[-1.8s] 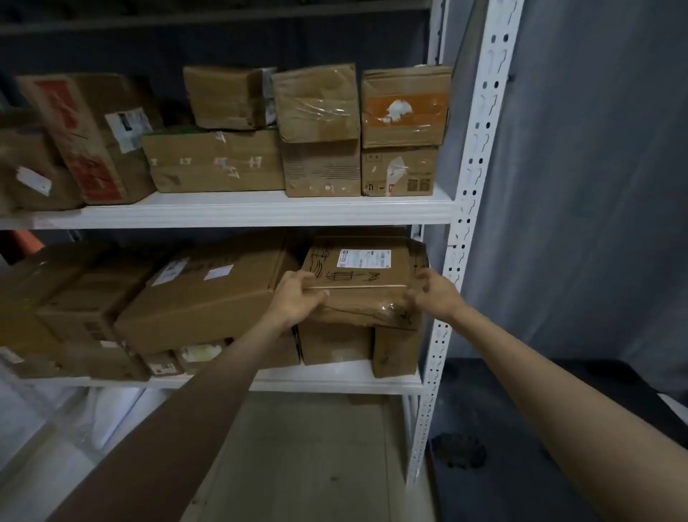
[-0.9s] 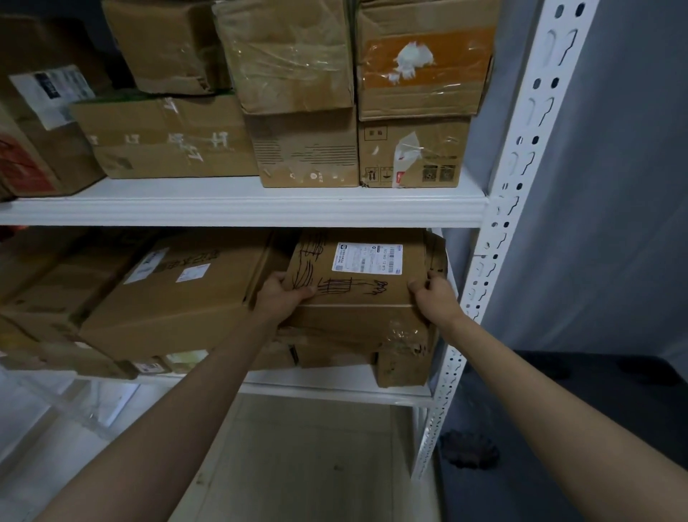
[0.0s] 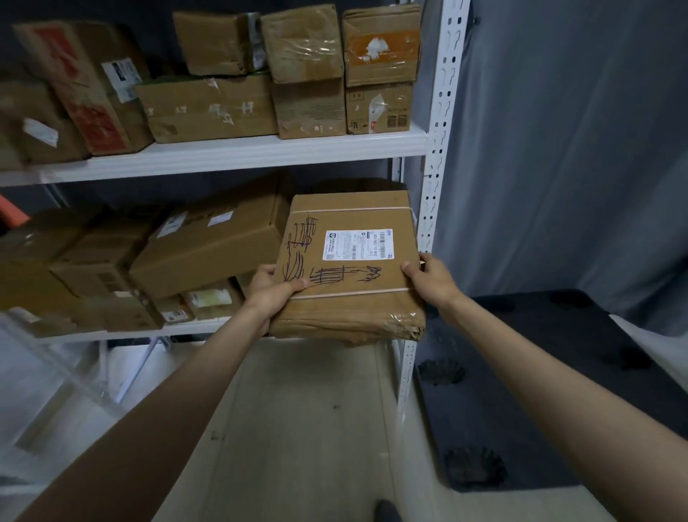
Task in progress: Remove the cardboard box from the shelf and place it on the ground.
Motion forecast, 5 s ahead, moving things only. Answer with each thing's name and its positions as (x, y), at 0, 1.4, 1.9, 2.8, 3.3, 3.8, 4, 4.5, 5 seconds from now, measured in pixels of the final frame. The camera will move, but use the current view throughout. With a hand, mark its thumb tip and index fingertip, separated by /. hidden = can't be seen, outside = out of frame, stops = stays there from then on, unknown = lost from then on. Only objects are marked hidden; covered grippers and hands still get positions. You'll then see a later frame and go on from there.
strapped cardboard box with black scribbles: (348, 265) outside (687, 263) (623, 274) (590, 291) (581, 297) stops
left hand: (310, 279)/(283, 268) (678, 283)/(636, 269) (655, 261)/(620, 253) (610, 276)/(584, 279) (588, 301)/(571, 296) (585, 318)/(563, 310) (587, 319)/(570, 316) (583, 295)/(574, 295) (548, 254)/(531, 251)
right hand: (404, 261)/(406, 258) outside outside (651, 276)/(652, 278) (614, 304)/(614, 299) (603, 311)/(611, 304) (614, 308)/(612, 307) (610, 284)/(605, 285) (558, 243)/(544, 240)

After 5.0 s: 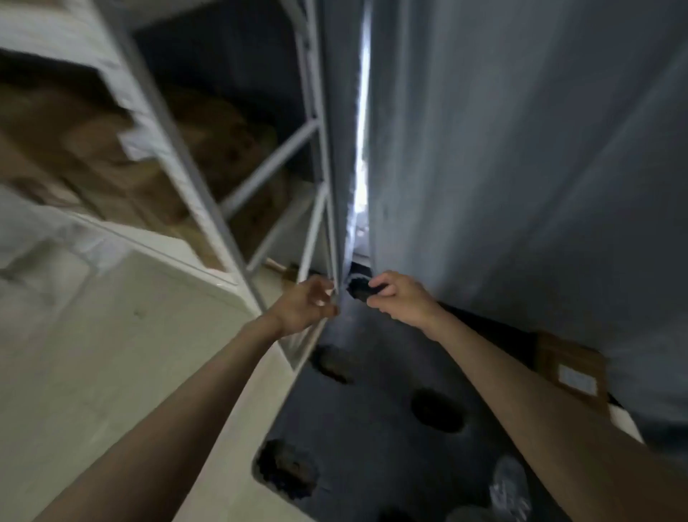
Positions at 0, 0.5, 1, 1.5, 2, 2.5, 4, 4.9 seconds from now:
wide flat laptop carton: hidden (22, 120) (22, 120) (22, 120) (8, 123) (58, 138) outside outside
left hand: (334, 314)/(330, 295) outside outside outside outside outside/(1, 95) outside outside
right hand: (370, 303)/(371, 288) (70, 263)/(86, 235) outside/(5, 144) (5, 109)/(39, 111) (22, 83)/(65, 89) (64, 93)/(107, 107) outside outside

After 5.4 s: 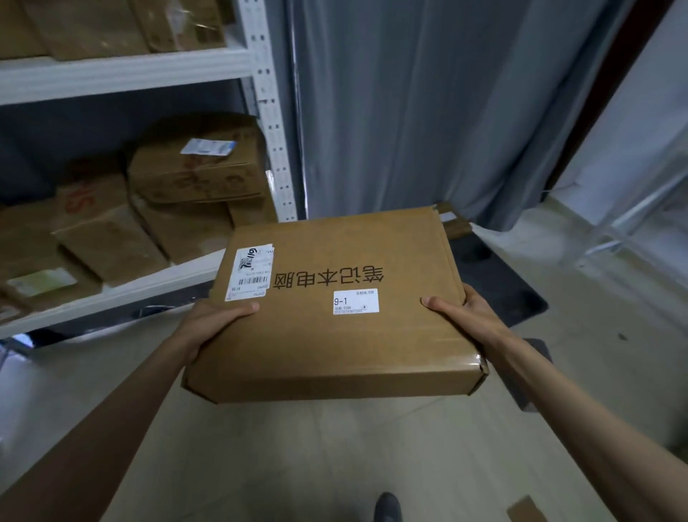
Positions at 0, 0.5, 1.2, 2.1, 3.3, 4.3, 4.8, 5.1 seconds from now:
wide flat laptop carton: (339, 307) (408, 261) (434, 213) (456, 189) (402, 219) (401, 226) stops
left hand: (258, 305)/(248, 300) (344, 251)/(326, 252) (388, 200)/(373, 201) (424, 181)/(402, 187) (386, 219)/(365, 225) (407, 230)/(402, 232) (416, 189)/(412, 188) (395, 180)/(393, 181)
right hand: (424, 299)/(443, 285) (483, 251)/(496, 247) (497, 203)/(508, 211) (498, 171)/(498, 181) (423, 213)/(432, 210) (425, 223)/(425, 224) (441, 176)/(440, 179) (418, 165)/(414, 163)

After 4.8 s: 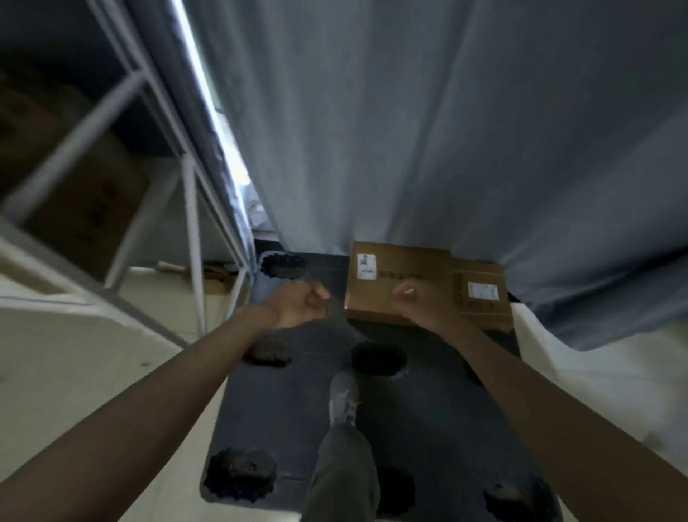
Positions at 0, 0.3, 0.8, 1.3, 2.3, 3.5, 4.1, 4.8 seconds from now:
left hand: (323, 312)/(325, 301) (159, 337)/(167, 334) outside outside outside outside outside outside
right hand: (397, 302)/(395, 304) (266, 305)/(263, 296) outside outside outside outside outside outside

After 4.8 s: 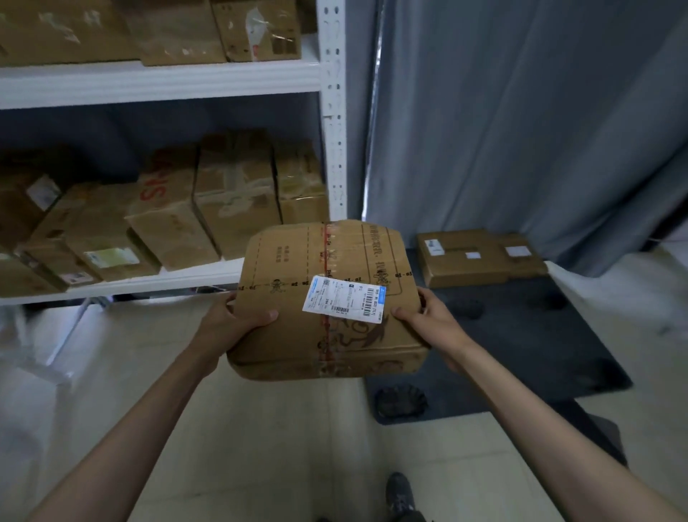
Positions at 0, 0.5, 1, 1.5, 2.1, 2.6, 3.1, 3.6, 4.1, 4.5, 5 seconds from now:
rounded cardboard box with blue-edged label: (328, 299) (463, 298) (460, 271) (436, 239) (415, 231) (401, 253) (394, 243) (375, 252) (379, 258) stops
left hand: (279, 314)/(260, 293) (425, 300)/(392, 280) (427, 271)/(394, 263) (407, 240)/(380, 240) (399, 229)/(378, 236) (388, 258)/(372, 259) (380, 254)/(366, 251) (363, 269)/(349, 262) (396, 262)/(391, 258) (406, 242)/(397, 239) (414, 228)/(406, 222)
right hand: (391, 309)/(405, 288) (529, 309)/(537, 297) (509, 273)/(516, 271) (475, 238)/(481, 238) (441, 235)/(449, 238) (421, 255)/(431, 258) (414, 244)/(418, 247) (397, 262)/(403, 261) (418, 258)/(417, 260) (440, 233)/(438, 232) (461, 212)/(460, 211)

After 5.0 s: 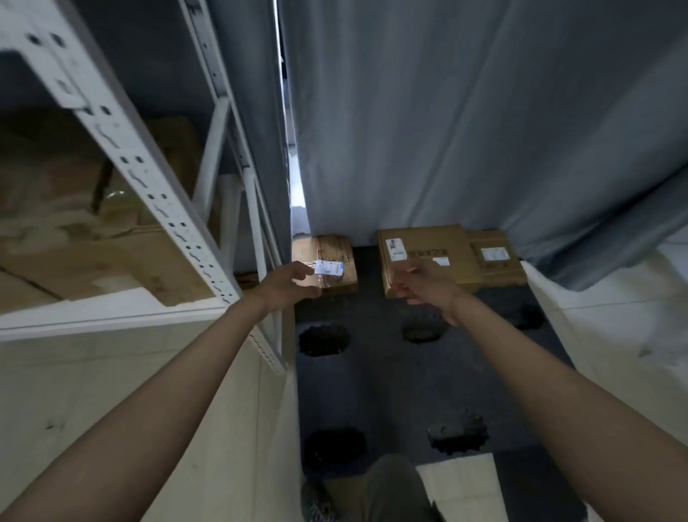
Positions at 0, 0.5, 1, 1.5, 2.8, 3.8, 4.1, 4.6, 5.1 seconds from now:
narrow taped cardboard box with black print: (156, 242) (156, 242) (156, 242) (156, 242) (183, 225) (174, 308) (177, 338) (207, 406) (321, 443)
left hand: (320, 291)/(314, 273) (226, 378)/(222, 347) (55, 396)/(61, 357) outside (105, 227)/(117, 226) (18, 382)/(29, 389) (27, 436)/(66, 444) outside/(128, 514) outside
right hand: (392, 273)/(391, 271) (357, 322)/(350, 328) (238, 337)/(240, 309) (63, 284)/(74, 272) (109, 239)/(149, 218) (55, 418)/(150, 340) (49, 455)/(152, 372) outside/(248, 460) outside

